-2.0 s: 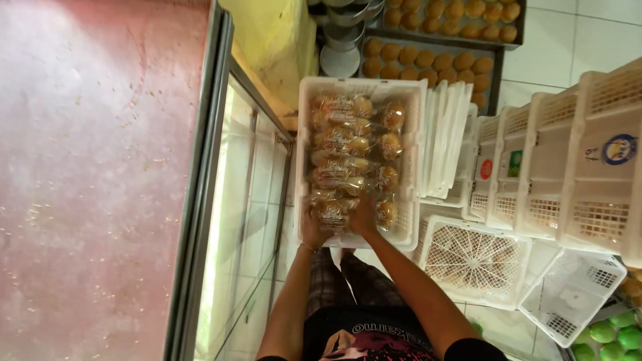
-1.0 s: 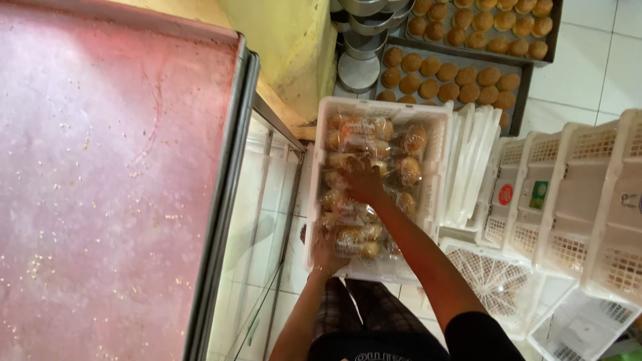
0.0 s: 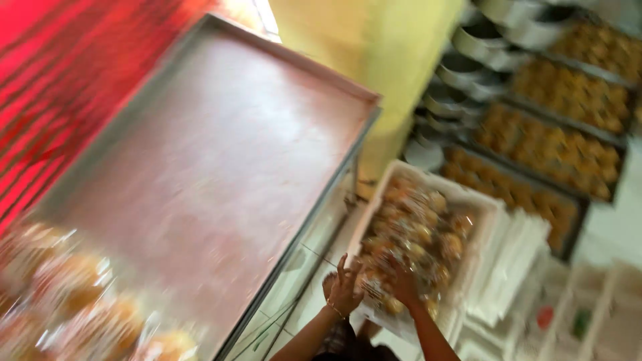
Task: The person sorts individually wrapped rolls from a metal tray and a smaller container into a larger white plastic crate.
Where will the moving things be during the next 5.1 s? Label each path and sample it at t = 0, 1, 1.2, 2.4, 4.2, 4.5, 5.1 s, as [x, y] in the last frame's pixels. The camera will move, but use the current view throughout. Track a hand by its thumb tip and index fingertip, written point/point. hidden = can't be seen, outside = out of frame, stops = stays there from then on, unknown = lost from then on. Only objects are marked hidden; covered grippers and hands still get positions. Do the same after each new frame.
wrapped bread roll: [167, 348] [227, 307] [219, 312] [404, 248] [441, 206] hidden hidden
wrapped bread roll: [108, 326] [108, 326] [108, 326] [108, 326] [108, 326] [108, 326] [221, 326]
left hand: [360, 290]/[361, 262] outside outside [403, 239]/[417, 243] [410, 251]/[408, 237] [416, 298]/[424, 275] outside
right hand: [383, 279]/[383, 265] [181, 304]/[194, 303] [174, 320]/[172, 320] [469, 268]/[478, 262] [436, 209]/[436, 194] [489, 188]/[504, 189] [245, 276]/[265, 274]

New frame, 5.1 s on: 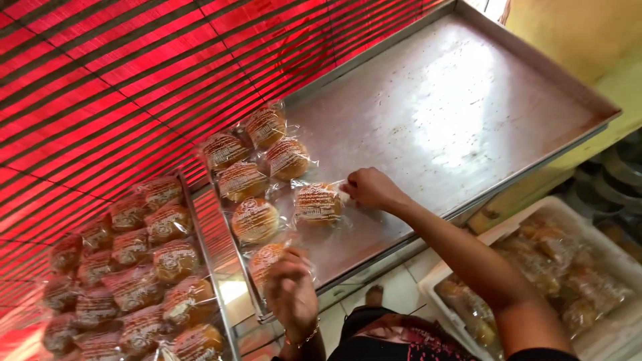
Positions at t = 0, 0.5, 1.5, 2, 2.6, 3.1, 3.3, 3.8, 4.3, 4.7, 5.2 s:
wrapped bread roll: [319, 204] [400, 242] [494, 287] [491, 272] hidden hidden hidden hidden hidden [496, 280] [496, 280]
wrapped bread roll: [287, 158] [287, 158] [287, 158] [287, 158] [287, 158] [287, 158] [287, 158] [314, 188] [470, 292] [522, 297] [492, 307]
left hand: [294, 285]/[300, 274] [366, 248]/[376, 214] [492, 300]/[484, 269] [501, 287]/[495, 262] [494, 314]/[503, 298] [373, 327]/[388, 310] [304, 300]/[311, 287] [279, 290]/[272, 266] [432, 260]/[450, 262] [505, 262]/[511, 269] [498, 306]/[484, 296]
right hand: [344, 184]/[356, 193] [461, 234]/[450, 228] [528, 297]/[528, 295] [490, 278]/[506, 267] [582, 275]/[613, 295] [409, 175]/[412, 162] [319, 173]/[328, 184] [337, 188]/[339, 199] [511, 319]/[511, 320] [553, 324]/[563, 331] [512, 307]/[506, 311]

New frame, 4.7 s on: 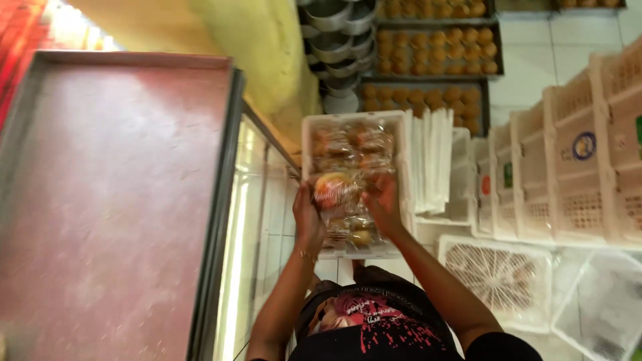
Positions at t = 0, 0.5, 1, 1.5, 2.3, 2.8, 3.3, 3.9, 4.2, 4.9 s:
wrapped bread roll: [336, 191] [372, 191] [368, 185] [374, 226] stops
wrapped bread roll: [31, 310] [31, 310] [31, 310] [31, 310] [31, 310] [31, 310] [31, 310] [90, 255] [278, 185] [371, 233]
left hand: [303, 181]/[314, 178] [369, 189]/[362, 189] [343, 202]/[336, 183] [352, 195]/[337, 172] [353, 257]/[345, 231] [330, 291]/[325, 256] outside [206, 351]/[240, 294] [267, 221]/[273, 214] [357, 247]/[348, 253]
right hand: [362, 189]/[375, 185] [382, 177]/[386, 181] [374, 179]/[380, 165] [358, 175]/[359, 153] [355, 170]/[351, 147] [270, 141]/[275, 117] [121, 258]/[124, 229] [155, 224]/[153, 219] [320, 201]/[327, 203] [394, 244]/[393, 241]

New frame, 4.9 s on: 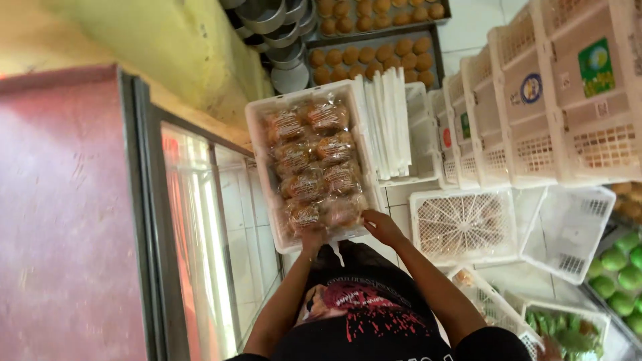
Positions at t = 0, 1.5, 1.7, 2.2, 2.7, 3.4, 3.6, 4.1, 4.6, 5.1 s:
wrapped bread roll: [343, 212] [353, 234] [353, 234] [353, 234] hidden hidden hidden hidden hidden hidden
white plastic lattice lid: hidden [407, 137] [426, 113] [487, 111] [342, 196] [322, 189] [322, 187] [321, 192] [323, 186] [326, 179]
left hand: [332, 225]/[323, 231] [352, 235]/[364, 223] [354, 238]/[365, 224] [341, 211]/[330, 182] [283, 221]/[281, 227] [283, 227]/[267, 224] [284, 236]/[273, 236] [279, 238]/[271, 242] [265, 177]/[264, 193] [263, 164]/[261, 173]
right hand: [365, 221]/[364, 218] [410, 171]/[416, 171] [438, 136]/[446, 129] [586, 117]/[622, 101] [433, 131]/[440, 129] [384, 234]/[392, 227] [387, 230]/[394, 223] [388, 233]/[396, 228] [380, 182]/[383, 190] [375, 146]/[379, 152]

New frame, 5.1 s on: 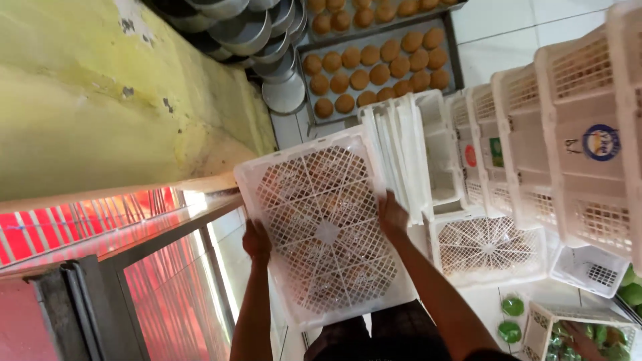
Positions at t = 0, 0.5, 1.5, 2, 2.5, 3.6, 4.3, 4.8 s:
white plastic lattice lid: [327, 233] [328, 215] [330, 279] [335, 272] [346, 304] outside outside outside
white plastic crate: [327, 235] [327, 235] [326, 248] [327, 228] [334, 243] [421, 310] outside outside
left hand: [256, 218]/[256, 224] [250, 173]/[254, 185] [280, 281]/[285, 291] unknown
right hand: [381, 195]/[386, 196] [358, 126]/[367, 135] [394, 256]/[395, 261] [390, 242]/[395, 238] [402, 252]/[399, 250] [473, 335]/[470, 331] outside outside

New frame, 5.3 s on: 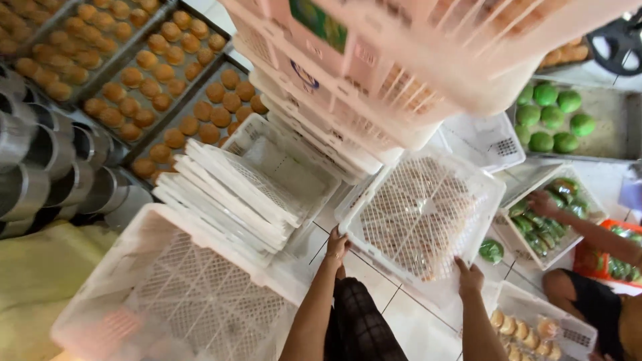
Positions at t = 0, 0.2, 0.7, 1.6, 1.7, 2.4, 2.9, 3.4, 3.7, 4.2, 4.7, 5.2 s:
wrapped bread roll: hidden hidden hidden hidden hidden outside outside outside outside outside outside [227, 328]
white plastic lattice lid: [416, 209] [418, 202] [415, 190] [434, 226] stops
white plastic crate: [416, 218] [416, 209] [412, 197] [435, 229] stops
left hand: [350, 235]/[344, 225] [358, 231]/[340, 219] [371, 230]/[356, 220] outside/[274, 357] outside outside outside outside outside outside outside outside
right hand: [456, 258]/[460, 265] [438, 257]/[441, 260] [434, 240]/[449, 235] [364, 283]/[364, 280] [360, 276]/[363, 273] outside outside outside outside outside outside outside

